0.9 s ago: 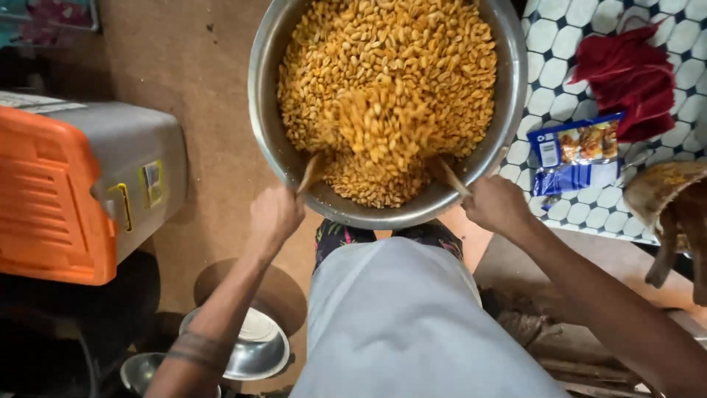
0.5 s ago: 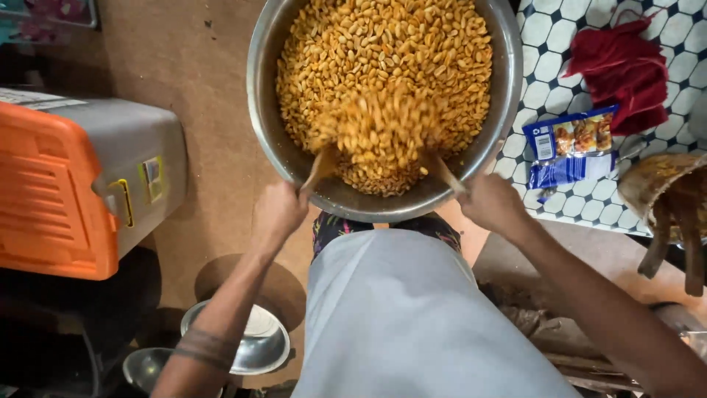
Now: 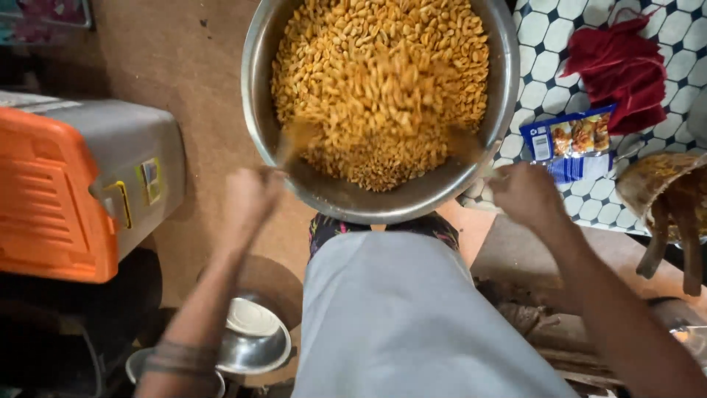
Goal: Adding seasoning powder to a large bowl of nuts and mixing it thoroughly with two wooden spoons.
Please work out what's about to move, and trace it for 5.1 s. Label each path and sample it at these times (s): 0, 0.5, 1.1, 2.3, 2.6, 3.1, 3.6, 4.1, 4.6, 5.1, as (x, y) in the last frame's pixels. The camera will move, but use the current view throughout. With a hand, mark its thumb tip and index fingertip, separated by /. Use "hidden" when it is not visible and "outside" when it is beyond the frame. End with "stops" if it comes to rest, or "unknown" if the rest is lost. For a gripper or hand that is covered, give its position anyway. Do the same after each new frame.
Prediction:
wooden spoon: (291, 146) (289, 144) (344, 165) (279, 100) (322, 110) (312, 101) (285, 82) (287, 48) (284, 41) (301, 20)
wooden spoon: (468, 151) (470, 150) (420, 164) (463, 137) (431, 153) (438, 137) (472, 132) (478, 90) (484, 77) (471, 47)
left hand: (293, 172)/(290, 177) (280, 167)/(275, 173) (342, 167)/(341, 171) (280, 126)/(272, 134) (308, 137)/(300, 142) (289, 126)/(287, 129) (270, 110)/(261, 110) (291, 75)/(259, 87) (260, 63)/(263, 71) (280, 53)/(275, 52)
right hand: (477, 191)/(480, 181) (483, 176)/(497, 182) (419, 172)/(424, 171) (462, 168)/(466, 163) (434, 172)/(439, 159) (448, 162)/(458, 169) (470, 155)/(477, 149) (472, 122)/(476, 111) (491, 98)/(498, 111) (481, 88)/(487, 84)

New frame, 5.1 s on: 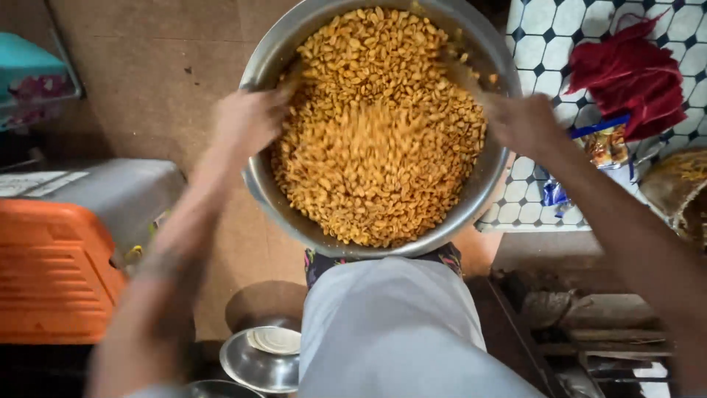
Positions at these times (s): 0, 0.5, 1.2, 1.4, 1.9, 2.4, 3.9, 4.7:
wooden spoon: (289, 86) (331, 64) (343, 170) (276, 178) (306, 204) (345, 213) (388, 232) (286, 199)
wooden spoon: (468, 83) (442, 72) (450, 182) (476, 198) (451, 202) (434, 210) (451, 211) (499, 166)
left hand: (273, 122)/(268, 122) (318, 92)/(330, 78) (303, 196)/(309, 196) (274, 208)/(269, 210) (305, 221)/(308, 225) (346, 223)/(345, 227) (387, 232)/(386, 247) (290, 228)/(287, 231)
right hand: (485, 124)/(491, 117) (471, 116)/(450, 91) (485, 218)/(495, 215) (483, 224)/(486, 210) (458, 231)/(458, 214) (441, 226)/(443, 220) (450, 228)/(457, 223) (515, 200)/(516, 184)

